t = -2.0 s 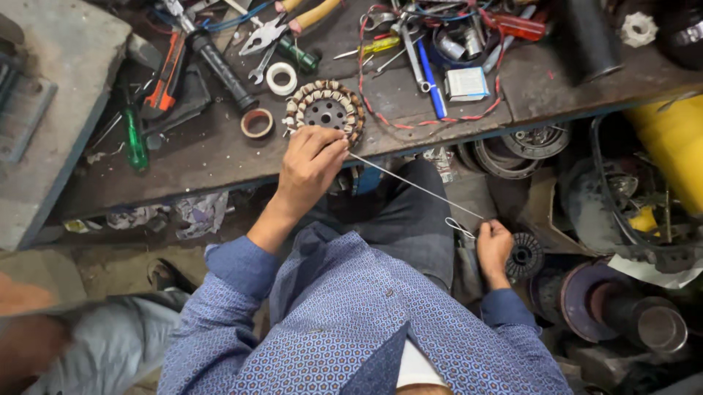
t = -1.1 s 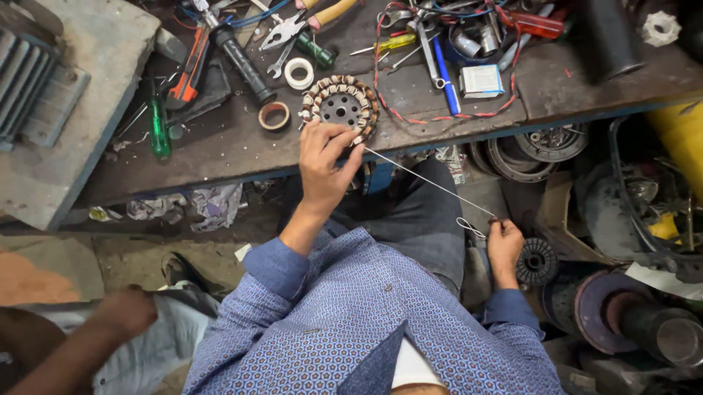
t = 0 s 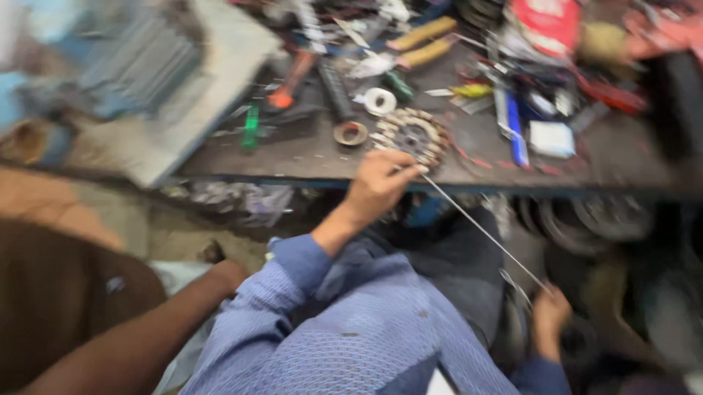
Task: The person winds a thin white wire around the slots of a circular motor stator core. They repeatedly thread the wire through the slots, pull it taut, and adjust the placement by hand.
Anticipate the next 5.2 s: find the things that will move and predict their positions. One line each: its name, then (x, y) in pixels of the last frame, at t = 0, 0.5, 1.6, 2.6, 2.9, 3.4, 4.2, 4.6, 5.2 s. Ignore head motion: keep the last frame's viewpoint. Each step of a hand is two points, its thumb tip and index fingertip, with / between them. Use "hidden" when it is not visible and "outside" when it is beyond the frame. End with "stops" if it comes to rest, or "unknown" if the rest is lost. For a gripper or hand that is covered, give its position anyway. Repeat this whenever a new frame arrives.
thin white wire: (487, 234) (429, 259) (412, 209) (386, 214) (394, 226) (388, 214) (388, 226) (395, 238) (408, 231)
round stator core with copper windings: (411, 140) (392, 140) (399, 140) stops
left hand: (413, 181)/(417, 169) (389, 195)/(386, 177) (304, 189)/(301, 206) (414, 251)/(408, 251) (404, 244)/(398, 243) (403, 245)/(404, 240) (392, 232)/(390, 229) (384, 209)/(379, 193) (408, 178)/(408, 176)

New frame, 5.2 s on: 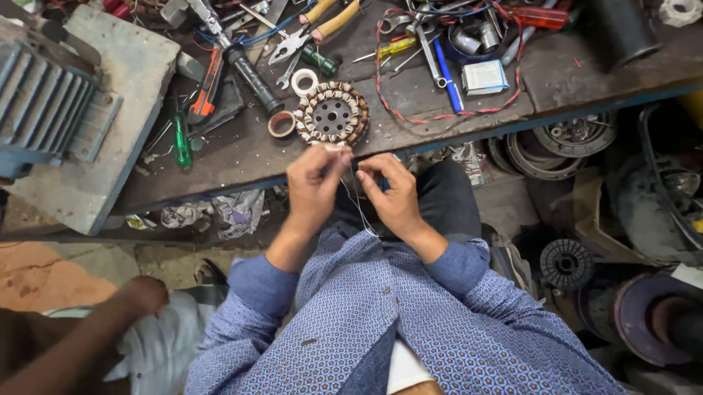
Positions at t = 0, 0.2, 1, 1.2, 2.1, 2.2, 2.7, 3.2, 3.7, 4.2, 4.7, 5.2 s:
left hand: (345, 155)/(346, 153) (340, 125)/(336, 123) (338, 130)/(327, 131) (339, 131)/(329, 131) (341, 125)/(331, 121) (340, 125)/(331, 122) (340, 117)/(334, 110) (340, 127)/(335, 123) (348, 133)/(336, 134) (347, 138)/(337, 143) (345, 141)/(338, 150) (342, 137)/(333, 152)
right hand: (362, 175)/(365, 167) (376, 172)/(380, 164) (377, 179)/(380, 175) (378, 180)/(380, 176) (377, 180)/(379, 176) (377, 180)/(379, 177) (376, 181)/(378, 178) (375, 183)/(377, 180) (371, 181)/(372, 178) (353, 157)/(348, 158) (346, 159)/(347, 162) (355, 159)/(350, 158)

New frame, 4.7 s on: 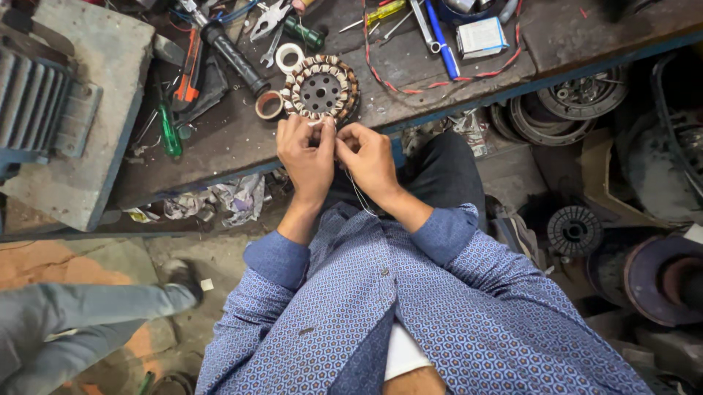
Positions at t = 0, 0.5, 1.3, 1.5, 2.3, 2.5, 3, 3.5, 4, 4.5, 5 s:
thin white wire: (357, 191) (350, 188) (344, 187) (349, 189) (349, 189) (354, 191) (352, 191) (352, 193) (351, 213) (341, 219) (345, 215)
round stator core with copper windings: (321, 92) (319, 93) (315, 91) (314, 92) (315, 93) (315, 92) (318, 95) (318, 95) (318, 109) (314, 110) (309, 113)
left hand: (331, 121)/(324, 132) (327, 117)/(319, 133) (323, 119)/(317, 130) (325, 120)/(320, 133) (329, 129)/(323, 123) (329, 130)/(324, 124) (332, 129)/(326, 127) (335, 133)/(325, 133) (341, 146)/(330, 145) (334, 148)/(329, 139) (314, 140)/(319, 135)
right hand: (334, 140)/(336, 143) (345, 139)/(340, 138) (338, 135)/(341, 135) (333, 139)/(331, 137) (339, 132)/(336, 139) (342, 133)/(340, 139) (344, 129)/(340, 138) (343, 140)/(345, 141) (358, 139)/(357, 139) (367, 137)/(374, 140) (381, 143)/(380, 149)

